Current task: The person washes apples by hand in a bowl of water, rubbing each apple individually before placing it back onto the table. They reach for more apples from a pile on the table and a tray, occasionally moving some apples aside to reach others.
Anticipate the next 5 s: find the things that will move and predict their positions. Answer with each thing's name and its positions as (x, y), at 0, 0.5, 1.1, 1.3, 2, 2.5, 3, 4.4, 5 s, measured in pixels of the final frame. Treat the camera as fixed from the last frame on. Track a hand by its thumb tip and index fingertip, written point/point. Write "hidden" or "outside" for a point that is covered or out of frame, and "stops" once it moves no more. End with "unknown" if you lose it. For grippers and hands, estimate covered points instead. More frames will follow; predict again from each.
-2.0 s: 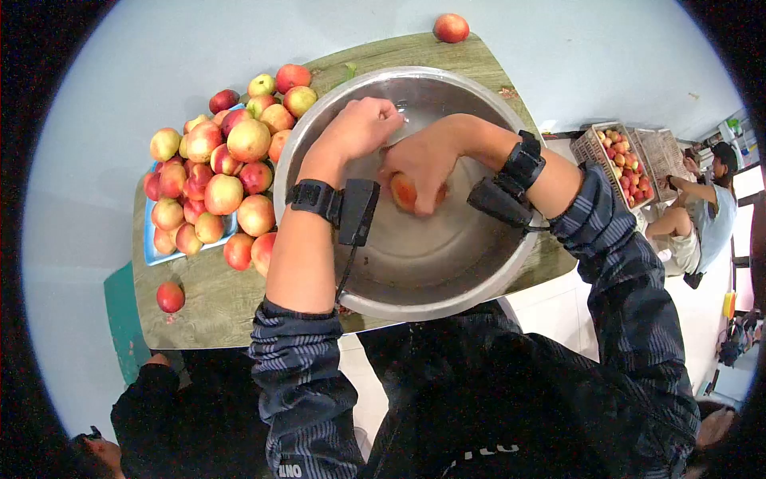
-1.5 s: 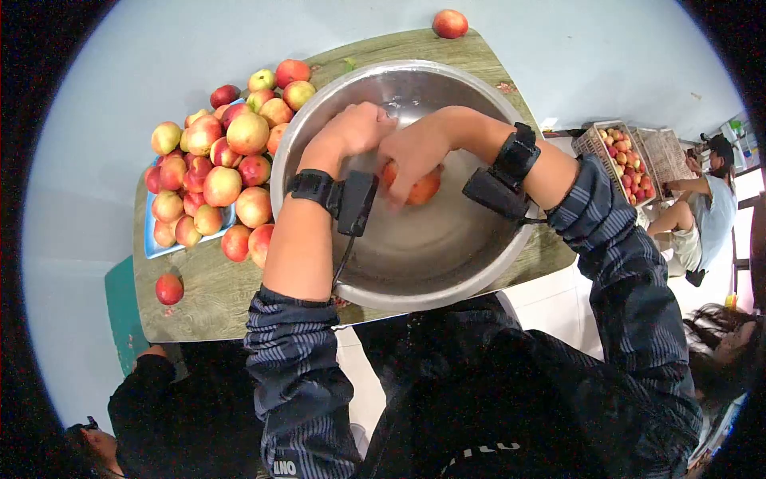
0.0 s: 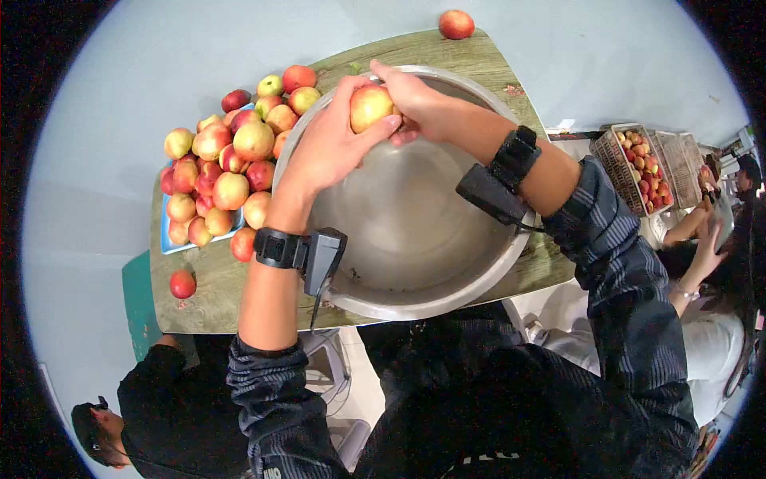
large orange-yellow apple: (372, 109) (355, 111) (370, 118) (364, 114) (338, 126) (361, 124) (362, 117) (365, 117) (387, 93)
left hand: (392, 111)/(370, 91) (361, 104)/(353, 94) (380, 118)/(368, 99) (374, 110)/(358, 99) (343, 107)/(324, 116) (362, 102)/(344, 105) (347, 92)/(336, 94) (368, 102)/(345, 92) (394, 117)/(357, 78)
right hand: (365, 66)/(366, 110) (356, 65)/(338, 122) (359, 77)/(362, 129) (354, 92)/(357, 131) (366, 139)/(373, 159) (351, 89)/(348, 122) (350, 91)/(353, 103) (350, 85)/(352, 122) (391, 61)/(388, 85)

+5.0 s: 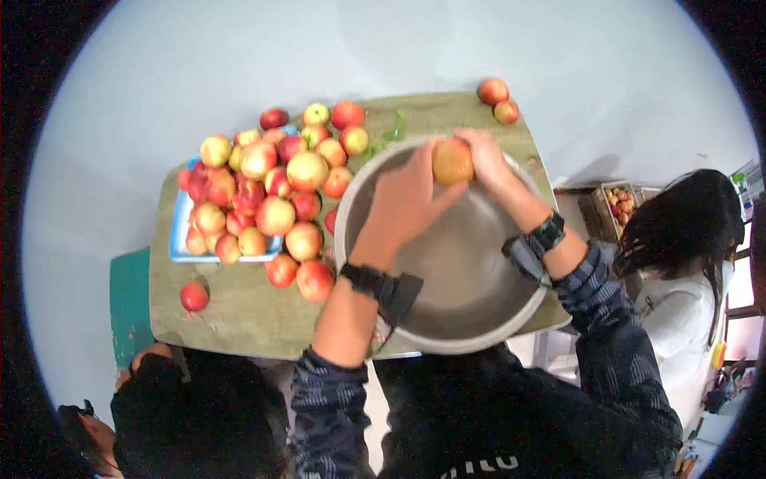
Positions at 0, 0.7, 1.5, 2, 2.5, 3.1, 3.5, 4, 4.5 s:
large orange-yellow apple: (451, 162) (255, 204) (229, 224) stops
small red and yellow-green apple: (506, 111) (506, 111) (506, 111) (508, 112) (447, 165) (426, 198) (429, 210) (429, 206) (427, 183)
left hand: (464, 190)/(436, 146) (279, 204)/(229, 182) (279, 227)/(267, 207) (446, 213)/(442, 205) (467, 185)/(448, 128) (428, 210)/(413, 196) (433, 224)/(429, 193) (437, 217)/(428, 192) (439, 196)/(428, 168)
right hand: (457, 133)/(448, 152) (485, 219)/(498, 212) (495, 236)/(482, 222) (504, 116)/(515, 117) (441, 142)/(451, 168) (417, 163)/(425, 198) (415, 165)/(436, 189) (417, 179)/(419, 177) (426, 140)/(404, 180)

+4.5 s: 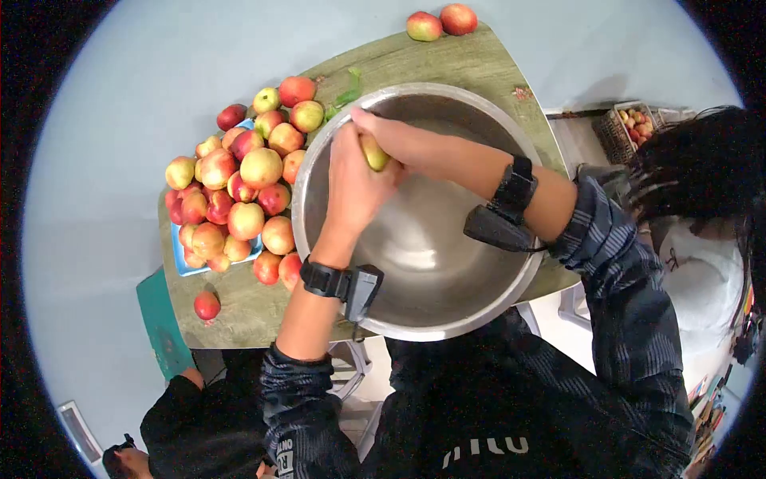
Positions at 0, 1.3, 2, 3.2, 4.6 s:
small red and yellow-green apple: (377, 151) (416, 165) (413, 157) (408, 154) (402, 182)
left hand: (396, 161)/(375, 132) (391, 159)/(397, 158) (386, 157)/(381, 151) (381, 174)/(370, 152) (417, 195)/(400, 180)
right hand: (356, 105)/(349, 154) (356, 137)/(397, 163) (373, 139)/(361, 124) (371, 133)/(395, 156) (388, 145)/(408, 156)

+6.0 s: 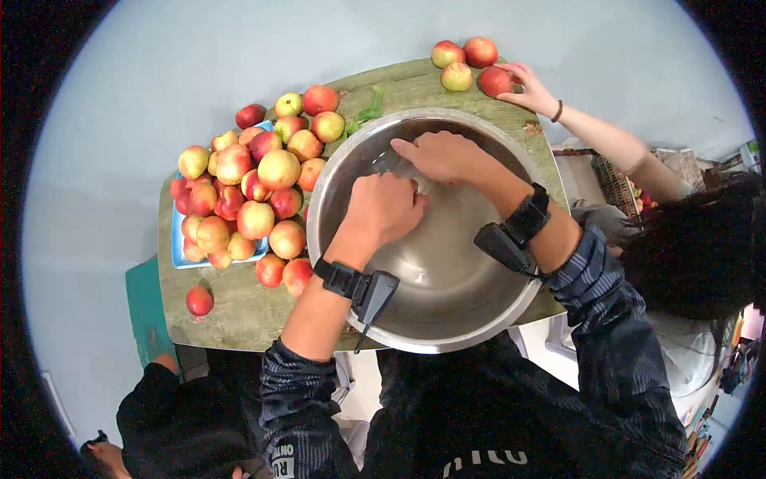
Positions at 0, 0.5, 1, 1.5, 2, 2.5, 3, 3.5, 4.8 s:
small red and yellow-green apple: (413, 192) (413, 196) (415, 194) (418, 196) (421, 197) (418, 201) (410, 193) (365, 162) (284, 130)
left hand: (421, 202)/(403, 201) (424, 214)/(415, 200) (431, 202)/(426, 175) (422, 206)/(423, 182) (426, 210)/(435, 186) (429, 210)/(415, 203) (433, 192)/(415, 188) (370, 179)/(376, 141) (398, 197)/(414, 181)
right hand: (398, 142)/(432, 174) (391, 154)/(417, 170) (396, 152)/(413, 170) (397, 146)/(423, 166) (388, 135)/(401, 139) (392, 141)/(406, 141) (403, 121)/(413, 127) (406, 119)/(417, 126) (406, 145)/(421, 139)

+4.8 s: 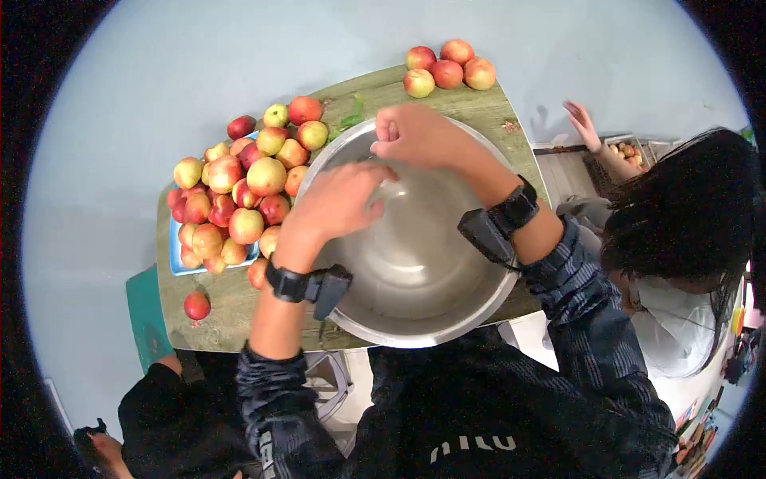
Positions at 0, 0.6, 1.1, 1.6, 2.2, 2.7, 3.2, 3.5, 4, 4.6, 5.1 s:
pale yellow-green apple with red blush: (419, 83) (416, 84) (428, 87) (380, 143) (389, 190) (393, 195) (392, 191) (403, 201) (407, 200) (393, 187) (385, 183)
left hand: (372, 199)/(387, 183) (384, 180)/(381, 176) (382, 175)/(383, 165) (400, 172)/(365, 117) (401, 199)/(381, 179) (401, 206)/(389, 199) (398, 204)/(384, 200) (405, 206)/(394, 202) (406, 203)/(393, 193) (399, 194)/(387, 187) (397, 194)/(383, 169)
right hand: (377, 150)/(392, 143) (431, 96)/(403, 83) (435, 103)/(423, 84) (373, 112)/(368, 136) (383, 164)/(396, 166) (385, 168)/(398, 165) (384, 163)/(401, 164) (391, 170)/(410, 176) (386, 174)/(397, 175) (377, 162)/(396, 180) (377, 148)/(404, 163)

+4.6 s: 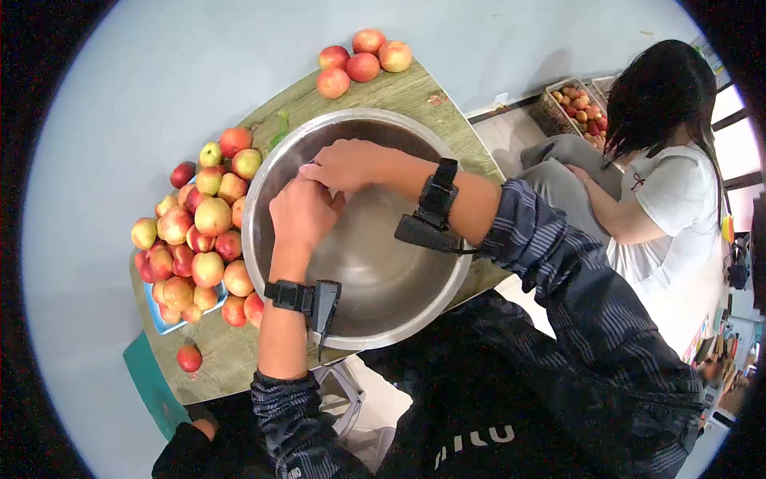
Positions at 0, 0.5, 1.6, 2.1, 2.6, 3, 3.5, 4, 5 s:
pale yellow-green apple with red blush: (329, 192) (321, 190) (336, 196) (335, 197) (334, 203) (327, 197) (306, 185) (311, 191) (320, 189)
left hand: (337, 197)/(324, 194) (335, 198)/(316, 177) (346, 205)/(335, 191) (342, 202)/(328, 173) (338, 210)/(322, 202) (329, 194)/(314, 198) (307, 174)/(302, 169) (293, 165)/(295, 169) (305, 171)/(302, 174)
right hand: (306, 173)/(332, 184) (302, 159)/(335, 166) (303, 173)/(337, 176) (298, 168)/(338, 177) (299, 171)/(320, 197) (291, 167)/(305, 192) (286, 155)/(303, 194) (287, 172)/(298, 162) (301, 166)/(319, 171)

